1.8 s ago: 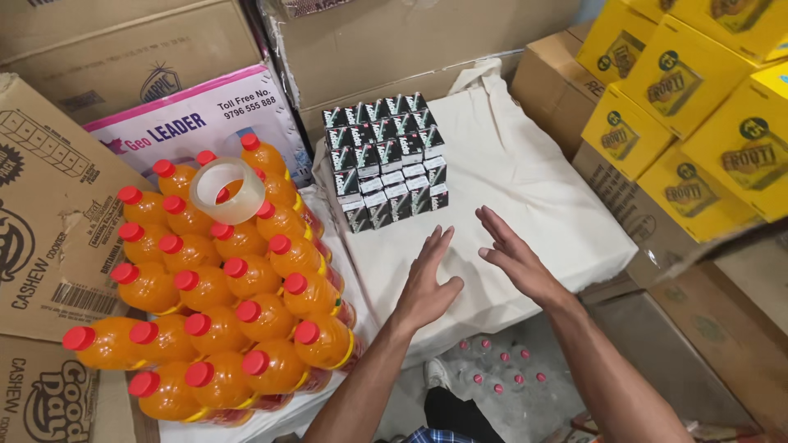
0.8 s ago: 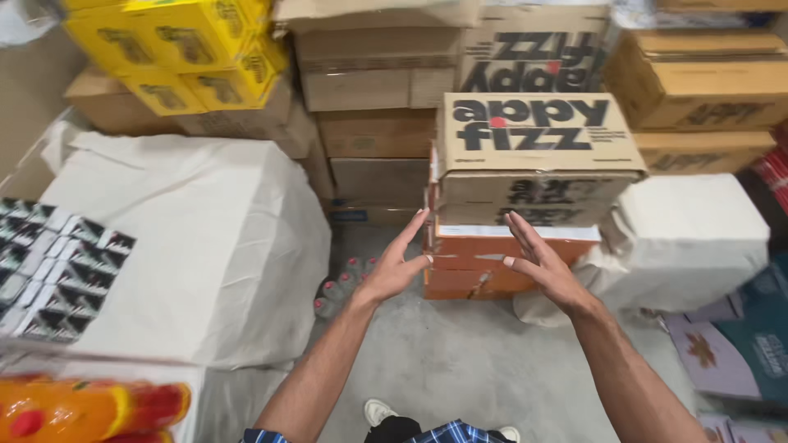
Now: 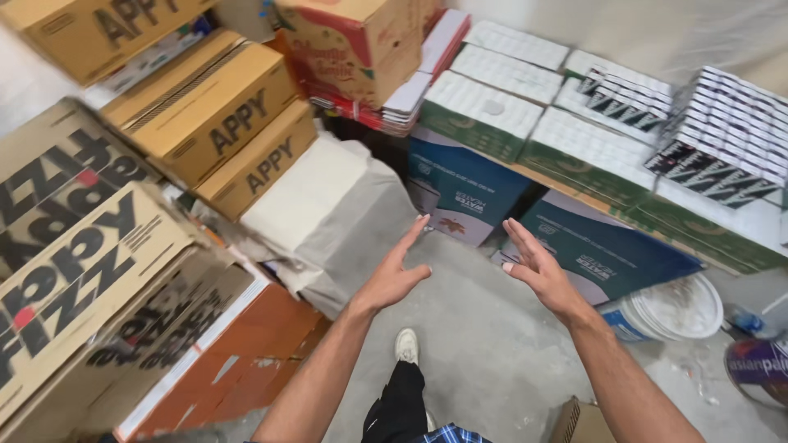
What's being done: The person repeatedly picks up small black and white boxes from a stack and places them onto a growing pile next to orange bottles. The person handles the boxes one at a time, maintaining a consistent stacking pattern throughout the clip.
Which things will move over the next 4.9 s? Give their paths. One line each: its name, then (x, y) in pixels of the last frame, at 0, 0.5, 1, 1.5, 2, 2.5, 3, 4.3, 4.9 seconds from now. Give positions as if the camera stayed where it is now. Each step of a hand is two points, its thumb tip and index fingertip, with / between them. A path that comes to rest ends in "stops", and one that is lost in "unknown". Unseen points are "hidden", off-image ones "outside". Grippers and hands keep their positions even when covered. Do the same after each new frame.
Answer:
small black and white Appy drink box: hidden (606, 94) (606, 94) (606, 94) (604, 97) (603, 87) (550, 69) outside outside
left hand: (427, 273)/(429, 216) (523, 165)/(536, 131) (569, 110)/(580, 88) (596, 101)/(592, 90) (609, 98)/(592, 95) (604, 88)/(597, 80) (548, 72)/(538, 64) outside outside
right hand: (502, 267)/(508, 217) (588, 196)/(610, 168) (623, 139)/(642, 119) (630, 97)/(638, 86) (610, 109)/(617, 92) (608, 93)/(616, 80) (562, 57)/(558, 50) outside outside

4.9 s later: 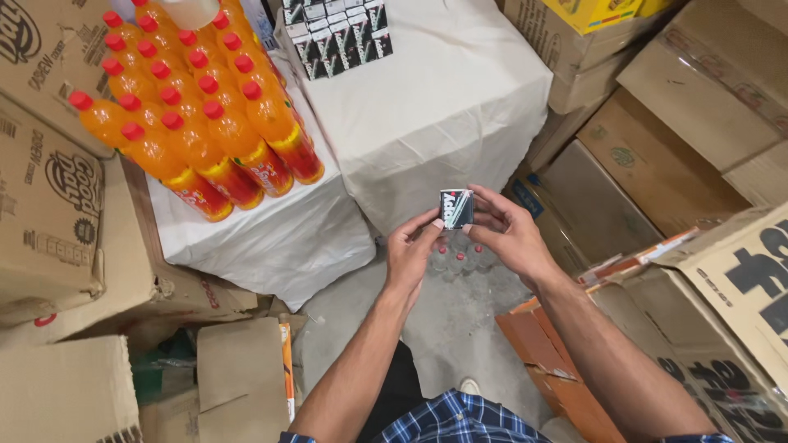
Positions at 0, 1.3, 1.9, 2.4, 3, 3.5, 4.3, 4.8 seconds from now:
small black and white Appy drink box: (456, 208) (388, 44) (381, 46) (381, 46) (381, 46) (381, 46) hidden hidden
left hand: (442, 222)/(437, 208) (391, 41)/(376, 34) (380, 41)/(368, 32) (379, 62)/(373, 41) (391, 156)/(411, 107) (590, 392)/(665, 347) unknown
right hand: (465, 236)/(469, 184) (393, 33)/(395, 15) (390, 29)/(390, 19) (406, 45)/(407, 32) (461, 161)/(473, 127) outside unknown

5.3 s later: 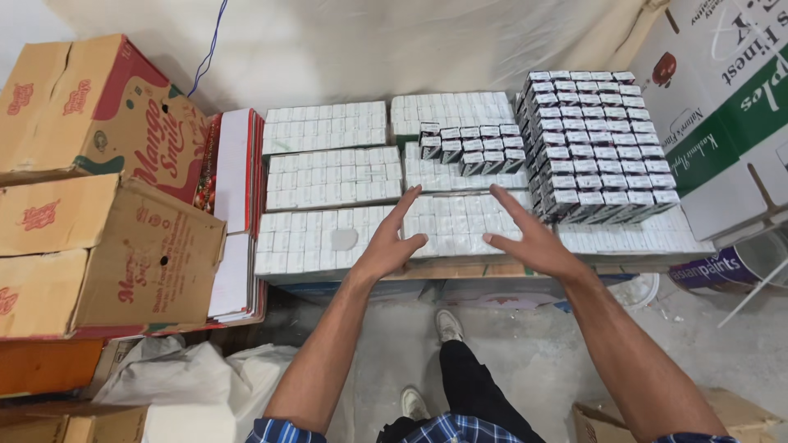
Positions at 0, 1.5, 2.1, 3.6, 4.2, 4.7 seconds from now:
small black and white Appy drink box: (430, 146) (421, 141) (294, 274) hidden hidden hidden
left hand: (422, 236)/(419, 184) (413, 164)/(405, 135) (296, 288)/(258, 279) unknown
right hand: (485, 241)/(492, 185) (419, 153)/(419, 135) (309, 292)/(280, 262) unknown

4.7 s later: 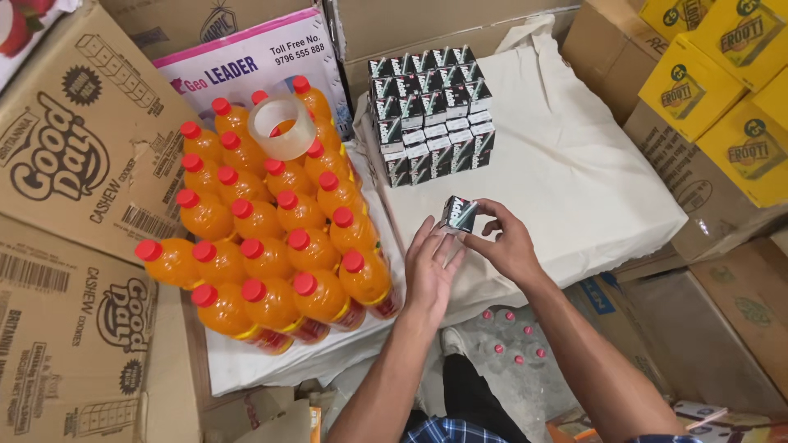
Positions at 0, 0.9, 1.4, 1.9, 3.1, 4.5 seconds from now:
small black and white Appy drink box: (459, 214) (409, 129) (408, 127) (408, 127) hidden hidden
left hand: (441, 233)/(431, 217) (396, 155)/(404, 161) (442, 170)/(423, 154) (463, 265)/(457, 219) outside unknown
right hand: (465, 239)/(475, 203) (418, 149)/(418, 120) (437, 146)/(435, 119) (498, 240)/(506, 204) outside unknown

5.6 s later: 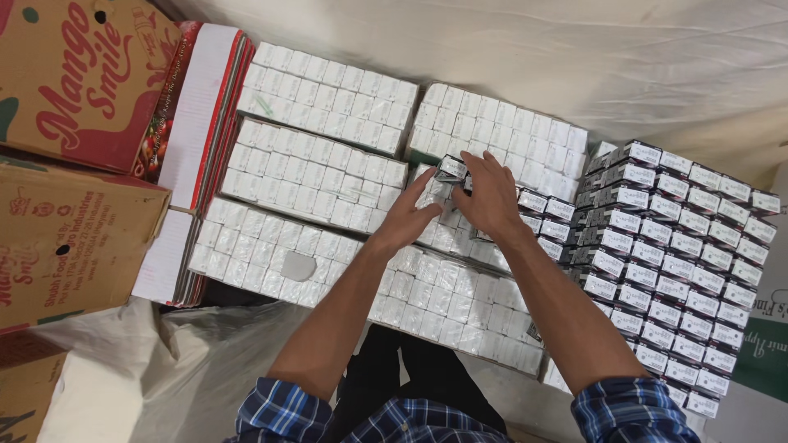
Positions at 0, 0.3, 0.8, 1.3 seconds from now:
small black and white Appy drink box: (451, 170) (446, 173) (391, 220) (239, 371)
left hand: (440, 205)/(434, 165) (432, 198)/(426, 161) (391, 216)/(384, 183) (262, 337)/(245, 308)
right hand: (458, 188)/(462, 152) (454, 183)/(451, 151) (406, 206)/(403, 179) (277, 371)/(243, 315)

